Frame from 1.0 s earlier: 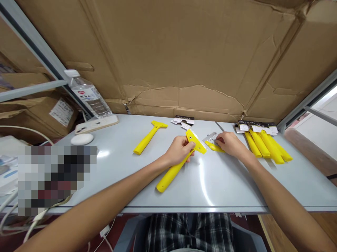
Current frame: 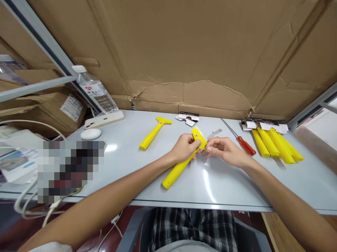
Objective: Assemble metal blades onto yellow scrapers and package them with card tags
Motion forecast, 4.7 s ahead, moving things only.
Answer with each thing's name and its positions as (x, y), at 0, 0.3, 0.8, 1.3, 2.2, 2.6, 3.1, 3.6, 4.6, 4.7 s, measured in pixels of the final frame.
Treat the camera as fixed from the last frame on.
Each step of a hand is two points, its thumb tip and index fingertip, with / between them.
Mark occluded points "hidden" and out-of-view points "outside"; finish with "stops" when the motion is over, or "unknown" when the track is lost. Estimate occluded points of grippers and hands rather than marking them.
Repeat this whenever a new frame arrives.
yellow scraper with metal blade: (183, 162) (184, 162) (186, 156) (188, 154) (198, 145) (196, 145) (194, 148) (196, 147) (199, 147) (200, 147)
left hand: (199, 144)/(200, 149) (202, 145)/(201, 150) (205, 144)/(201, 135) (201, 150)/(206, 138) (198, 149)/(202, 138) (197, 149)/(200, 145) (197, 148)/(198, 147) (197, 148)/(200, 141) (198, 149)/(203, 139) (198, 149)/(204, 138)
right hand: (206, 148)/(206, 151) (205, 148)/(205, 151) (205, 145)/(206, 148) (205, 144)/(205, 148) (205, 145)/(205, 148) (205, 144)/(205, 147) (211, 140)/(209, 140) (214, 136)/(211, 138) (207, 142)/(207, 140) (207, 141)/(208, 139)

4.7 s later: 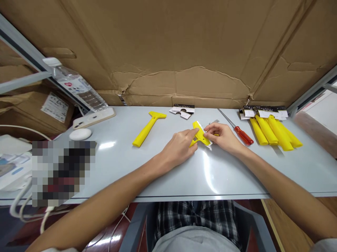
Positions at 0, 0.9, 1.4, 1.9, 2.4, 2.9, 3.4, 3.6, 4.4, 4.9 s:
yellow scraper with metal blade: (196, 141) (196, 141) (195, 140) (196, 139) (196, 139) (195, 139) (196, 138) (197, 138) (192, 141) (181, 150)
left hand: (194, 143)/(199, 131) (194, 143)/(200, 132) (194, 142)/(200, 126) (194, 142)/(199, 130) (194, 142)/(199, 129) (192, 142)/(197, 130) (194, 142)/(199, 129) (192, 143)/(199, 130) (195, 142)/(200, 131) (200, 140)/(195, 141)
right hand: (203, 135)/(204, 132) (204, 134)/(202, 132) (203, 138)/(203, 129) (202, 139)/(203, 130) (203, 140)/(203, 129) (202, 134)/(201, 130) (202, 136)/(202, 129) (201, 137)/(202, 131) (208, 124)/(203, 130) (206, 132)/(202, 128)

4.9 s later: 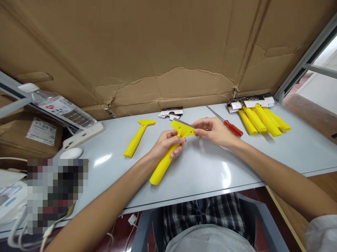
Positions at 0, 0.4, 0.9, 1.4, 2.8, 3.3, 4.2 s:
left hand: (186, 140)/(183, 143) (187, 138)/(183, 143) (187, 140)/(180, 145) (186, 139)/(178, 146) (190, 141)/(182, 147) (191, 141)/(182, 147) (181, 132)/(175, 135)
right hand: (193, 132)/(190, 128) (192, 133)/(190, 128) (195, 123)/(193, 124) (214, 124)/(209, 123) (192, 136)/(190, 134) (192, 135)/(192, 135) (211, 115)/(211, 117)

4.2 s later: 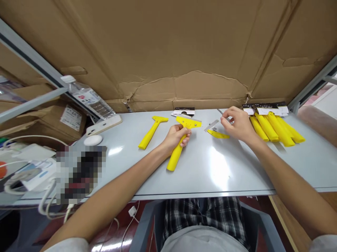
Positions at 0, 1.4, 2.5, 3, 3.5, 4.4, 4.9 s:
red-handled screwdriver: (222, 113) (234, 127) (239, 128) (236, 109) (236, 111) (237, 115) (236, 118)
right hand: (223, 118)/(222, 120) (230, 127)/(233, 123) (240, 135)/(236, 122) (241, 116)/(243, 110) unknown

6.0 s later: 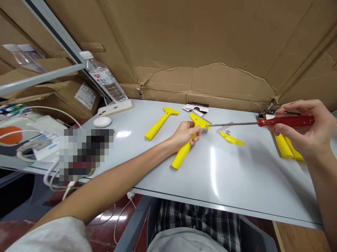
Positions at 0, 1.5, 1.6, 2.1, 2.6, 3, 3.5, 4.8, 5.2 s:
right hand: (271, 128)/(285, 109) (270, 121)/(278, 118) (270, 121)/(277, 118) (270, 122)/(277, 118) (269, 124)/(278, 117) (268, 127)/(281, 112) (266, 130)/(283, 110) (267, 129)/(282, 109) (267, 125)/(279, 114)

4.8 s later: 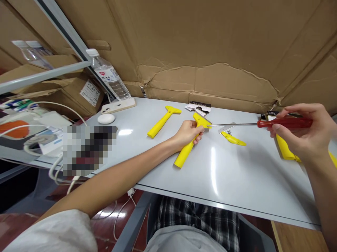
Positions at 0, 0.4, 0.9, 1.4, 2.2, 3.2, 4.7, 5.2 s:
right hand: (269, 130)/(285, 110) (270, 126)/(282, 115) (271, 123)/(287, 111) (270, 129)/(285, 109) (272, 122)/(285, 113) (273, 120)/(287, 116) (272, 125)/(289, 114) (272, 125)/(289, 114)

